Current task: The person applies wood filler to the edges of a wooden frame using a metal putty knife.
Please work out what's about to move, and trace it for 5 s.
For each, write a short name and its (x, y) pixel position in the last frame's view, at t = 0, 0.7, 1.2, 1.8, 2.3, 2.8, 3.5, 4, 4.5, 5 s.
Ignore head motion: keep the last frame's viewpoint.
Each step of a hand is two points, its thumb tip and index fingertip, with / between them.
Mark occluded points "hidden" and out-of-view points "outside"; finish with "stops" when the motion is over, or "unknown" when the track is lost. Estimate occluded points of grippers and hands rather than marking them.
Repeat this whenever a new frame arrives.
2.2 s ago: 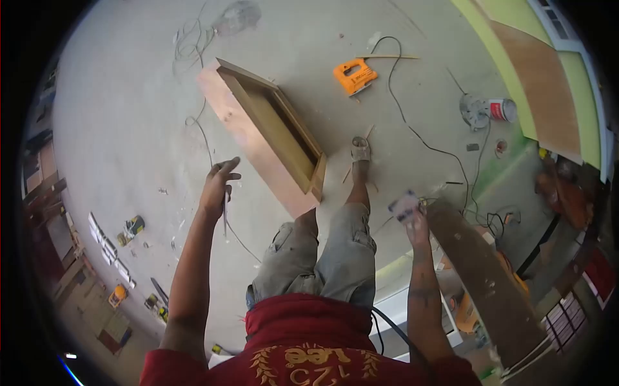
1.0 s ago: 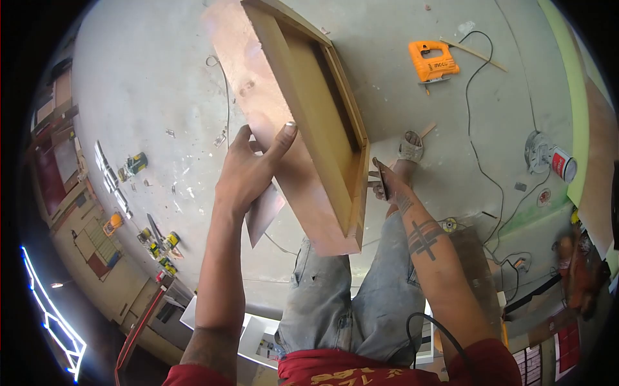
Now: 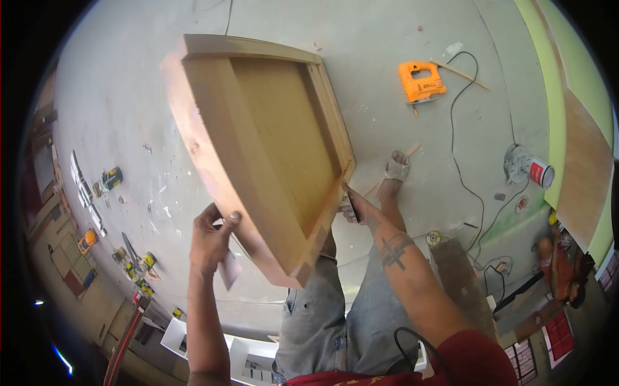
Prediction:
wooden frame with plywood panel: (266, 154) (249, 162) (253, 159) (275, 108) (294, 107) (287, 95) stops
plain metal scraper blade: (229, 269) (192, 251) (191, 234) (207, 175) (234, 170) (234, 196) (299, 176) (384, 172) (423, 175) (377, 166)
putty knife with wooden grip: (350, 206) (329, 198) (325, 195) (335, 136) (347, 131) (338, 135) (347, 146) (430, 168) (449, 200) (440, 178)
left hand: (239, 213)/(234, 205) (197, 212)/(201, 208) (190, 203)/(197, 198) (210, 149)/(214, 150) (237, 148)/(239, 148) (227, 174)/(234, 174) (290, 158)/(295, 161) (383, 156)/(385, 159) (425, 156)/(421, 164) (369, 150)/(373, 158)
right hand: (344, 179)/(339, 201) (325, 176)/(317, 189) (320, 178)/(319, 185) (333, 118)/(331, 125) (343, 114)/(342, 121) (333, 121)/(336, 127) (350, 122)/(347, 136) (443, 157)/(437, 161) (456, 195)/(453, 193) (452, 165)/(447, 171)

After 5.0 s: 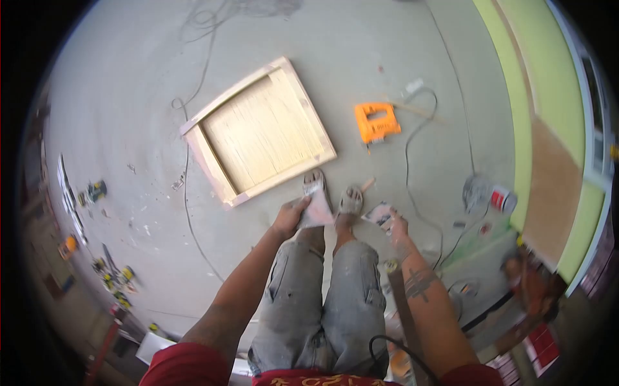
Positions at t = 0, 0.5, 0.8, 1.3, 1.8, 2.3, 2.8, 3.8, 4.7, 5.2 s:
plain metal scraper blade: (315, 209) (240, 215) (237, 182) (295, 23) outside outside outside outside outside outside
putty knife with wooden grip: (380, 216) (330, 137) (376, 50) outside outside outside outside outside outside outside
left hand: (307, 197)/(313, 202) (235, 214)/(240, 210) (220, 179)/(233, 175) (284, 15)/(293, 25) outside outside outside outside outside outside
right hand: (391, 205)/(387, 210) (336, 121)/(335, 129) (386, 39)/(381, 46) outside outside outside outside outside outside outside

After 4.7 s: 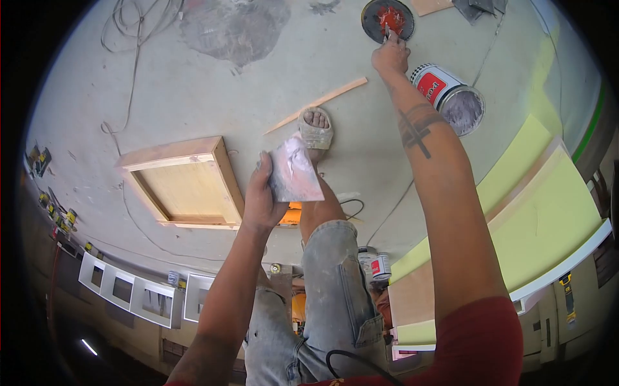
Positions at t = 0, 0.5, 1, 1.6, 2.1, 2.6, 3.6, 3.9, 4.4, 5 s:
plain metal scraper blade: (293, 173) (272, 192) (234, 258) (193, 378) outside outside outside (220, 385) outside outside
putty knife with wooden grip: (387, 33) (379, 32) (261, 279) outside outside outside outside outside outside outside
left hand: (261, 152)/(290, 149) (241, 179)/(266, 172) (203, 251)/(236, 240) (179, 374)/(187, 373) outside outside outside (211, 385)/(214, 384) outside outside
right hand: (381, 45)/(390, 31) (376, 46)/(380, 32) (301, 293)/(242, 286) outside outside outside outside outside outside outside/(215, 385)

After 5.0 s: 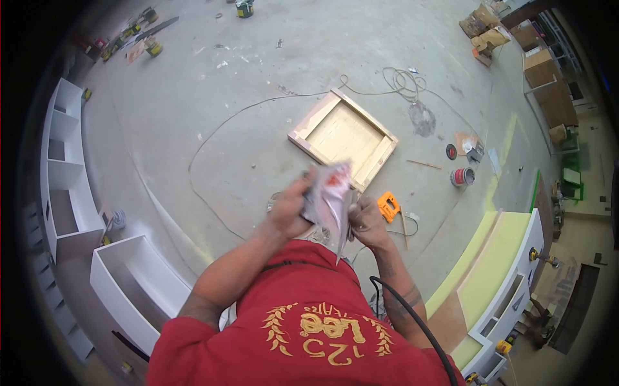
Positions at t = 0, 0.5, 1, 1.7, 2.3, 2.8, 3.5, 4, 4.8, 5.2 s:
plain metal scraper blade: (325, 196) (297, 162) (307, 174) (305, 203) (293, 195) (306, 209) (319, 226) (293, 210) (291, 211) (288, 184)
putty knife with wooden grip: (345, 224) (349, 201) (345, 206) (358, 196) (333, 213) (331, 216) (355, 201) (350, 204) (312, 219) (372, 213)
left hand: (307, 167)/(335, 174) (267, 148)/(292, 145) (283, 174)/(303, 166) (285, 180)/(313, 181) (272, 175)/(292, 174) (290, 183)/(319, 186) (307, 204)/(316, 209) (271, 190)/(294, 189) (286, 193)/(314, 193) (259, 170)/(283, 166)
right hand: (343, 204)/(339, 211) (362, 200)/(356, 201) (356, 207)/(352, 204) (366, 222)/(348, 204) (349, 235)/(323, 223) (321, 236)/(319, 230) (359, 207)/(359, 199) (354, 235)/(337, 218) (316, 249)/(302, 247) (371, 220)/(380, 200)

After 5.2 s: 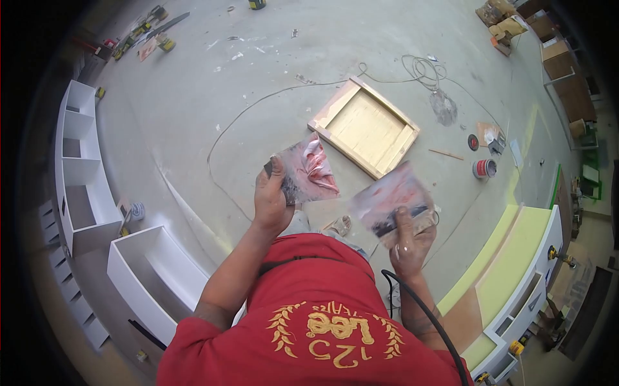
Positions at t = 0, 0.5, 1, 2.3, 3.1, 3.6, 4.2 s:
plain metal scraper blade: (305, 172) (325, 200) (316, 193) (309, 187) (321, 152) (330, 181) (313, 175)
putty knife with wooden grip: (394, 203) (354, 232) (354, 197) (377, 171) (370, 192) (347, 219) (363, 191)
left hand: (274, 158)/(300, 153) (310, 183)/(333, 190) (304, 177)/(316, 177) (290, 161)/(320, 160) (296, 140)/(321, 140) (311, 163)/(341, 169) (291, 156)/(314, 156)
right hand: (393, 210)/(402, 189) (359, 251)/(357, 227) (364, 227)/(340, 208) (366, 204)/(362, 188) (383, 193)/(377, 201) (358, 248)/(344, 233) (378, 220)/(346, 204)

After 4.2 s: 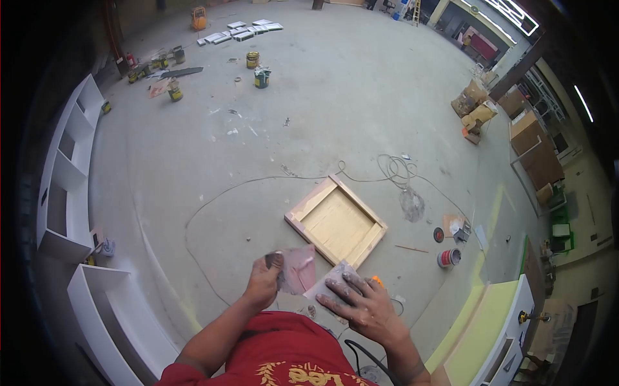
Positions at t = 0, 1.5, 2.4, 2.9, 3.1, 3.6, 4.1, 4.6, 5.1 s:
plain metal scraper blade: (294, 270) (313, 287) (292, 276) (289, 279) (300, 280) (301, 270) (301, 280) (295, 285) (285, 287)
putty knife with wooden grip: (334, 287) (347, 283) (322, 285) (324, 285) (333, 272) (333, 295) (314, 305) (327, 293) (324, 284)
left hand: (280, 253)/(296, 255) (299, 267)/(317, 272) (285, 261)/(293, 267) (275, 258)/(299, 261) (284, 255)/(309, 259) (285, 258)/(301, 262) (287, 263)/(308, 270) (286, 269)/(296, 275) (267, 266)/(290, 266)
right hand: (344, 309)/(320, 295) (350, 297)/(352, 282) (334, 302)/(312, 289) (320, 312)/(314, 296) (332, 287)/(326, 276) (339, 296)/(339, 300) (322, 321)/(309, 311) (338, 309)/(315, 298) (325, 304)/(315, 291)

